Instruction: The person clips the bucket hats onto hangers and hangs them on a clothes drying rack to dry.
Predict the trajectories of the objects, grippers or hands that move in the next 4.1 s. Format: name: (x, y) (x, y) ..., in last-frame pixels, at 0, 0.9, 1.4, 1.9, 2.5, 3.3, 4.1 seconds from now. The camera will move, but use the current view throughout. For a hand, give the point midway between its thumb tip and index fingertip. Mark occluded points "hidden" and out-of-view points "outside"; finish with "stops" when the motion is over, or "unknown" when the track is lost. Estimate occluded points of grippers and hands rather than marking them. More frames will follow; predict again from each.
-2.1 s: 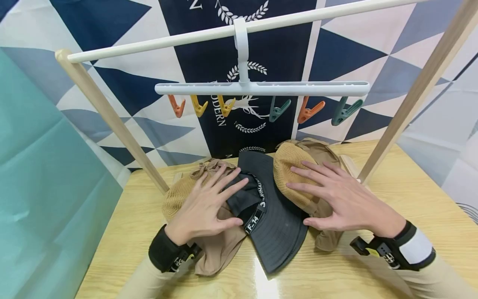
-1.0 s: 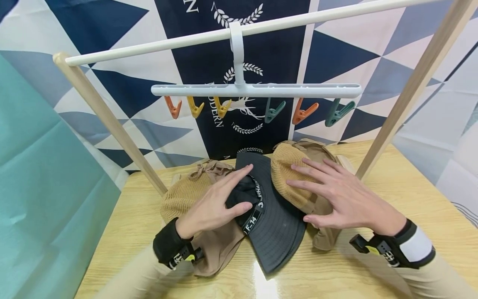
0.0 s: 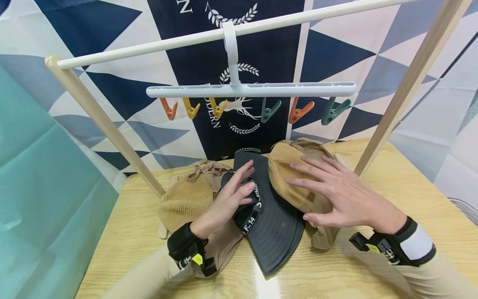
left hand: (261, 172) (274, 164) (282, 173) (287, 169) (290, 168) (288, 174) (286, 172)

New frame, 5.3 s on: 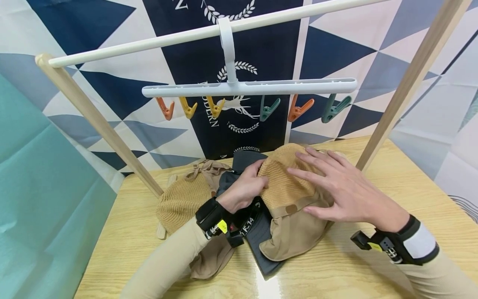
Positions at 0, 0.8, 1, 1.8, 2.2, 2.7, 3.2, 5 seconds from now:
tan woven bucket hat with fabric brim: (295, 196) (288, 199) (285, 200) (279, 199) (277, 201) (279, 204) (283, 206) hidden
left hand: (279, 171) (267, 171) (264, 172) (260, 168) (260, 171) (264, 171) (266, 172) (260, 164)
right hand: (302, 191) (312, 178) (314, 176) (322, 171) (322, 174) (320, 180) (323, 187) unknown

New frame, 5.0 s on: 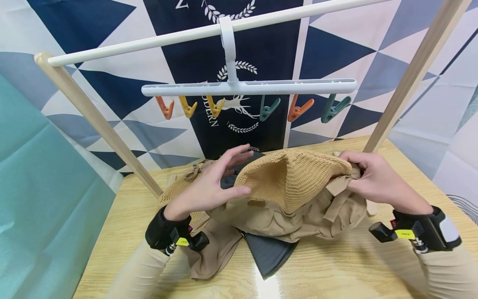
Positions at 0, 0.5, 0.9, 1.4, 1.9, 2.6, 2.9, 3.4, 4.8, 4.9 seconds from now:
tan woven bucket hat with fabric brim: hidden (299, 184) (299, 183) (293, 184) (291, 184) (288, 184) (286, 183) (283, 184) (291, 182) (291, 182)
left hand: (260, 164) (248, 163) (254, 170) (259, 170) (256, 177) (253, 173) (250, 172) (247, 173) (249, 167) (248, 167)

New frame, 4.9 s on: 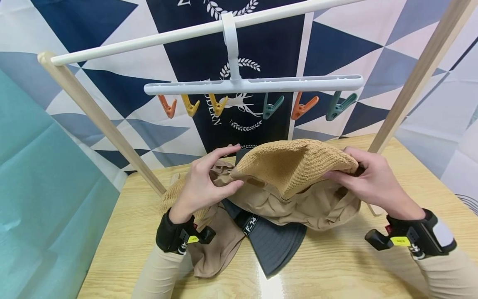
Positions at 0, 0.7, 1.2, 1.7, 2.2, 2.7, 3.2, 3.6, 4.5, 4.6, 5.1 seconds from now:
tan woven bucket hat with fabric brim: (294, 181) (292, 183) (292, 184) (292, 185) (289, 185) stops
left hand: (249, 164) (258, 171) (262, 171) (259, 171) (255, 172) stops
right hand: (339, 175) (333, 177) (337, 178) (335, 177) (332, 177) (324, 175) (326, 164) (331, 142) (358, 78) (358, 74) (354, 66)

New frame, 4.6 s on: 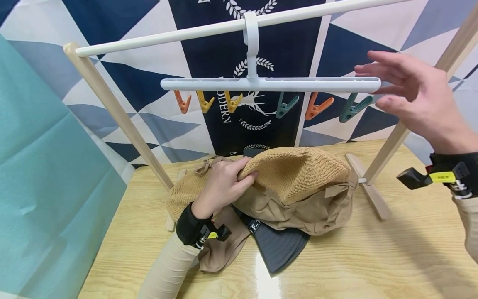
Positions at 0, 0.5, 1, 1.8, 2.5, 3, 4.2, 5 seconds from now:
right hand: (375, 80) (372, 71) (360, 76) (354, 85) (357, 89) (355, 96) (339, 118) (341, 136)

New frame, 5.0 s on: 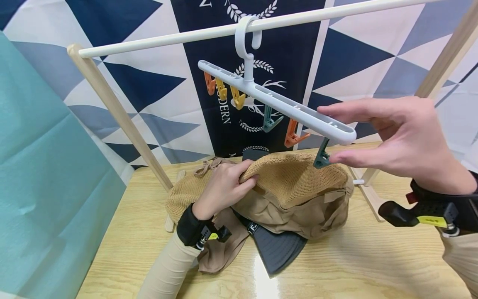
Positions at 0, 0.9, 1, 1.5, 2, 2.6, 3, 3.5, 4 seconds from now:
right hand: (338, 136) (339, 124) (335, 125) (328, 126) (319, 125) (307, 127) (306, 128) (303, 132) (302, 134)

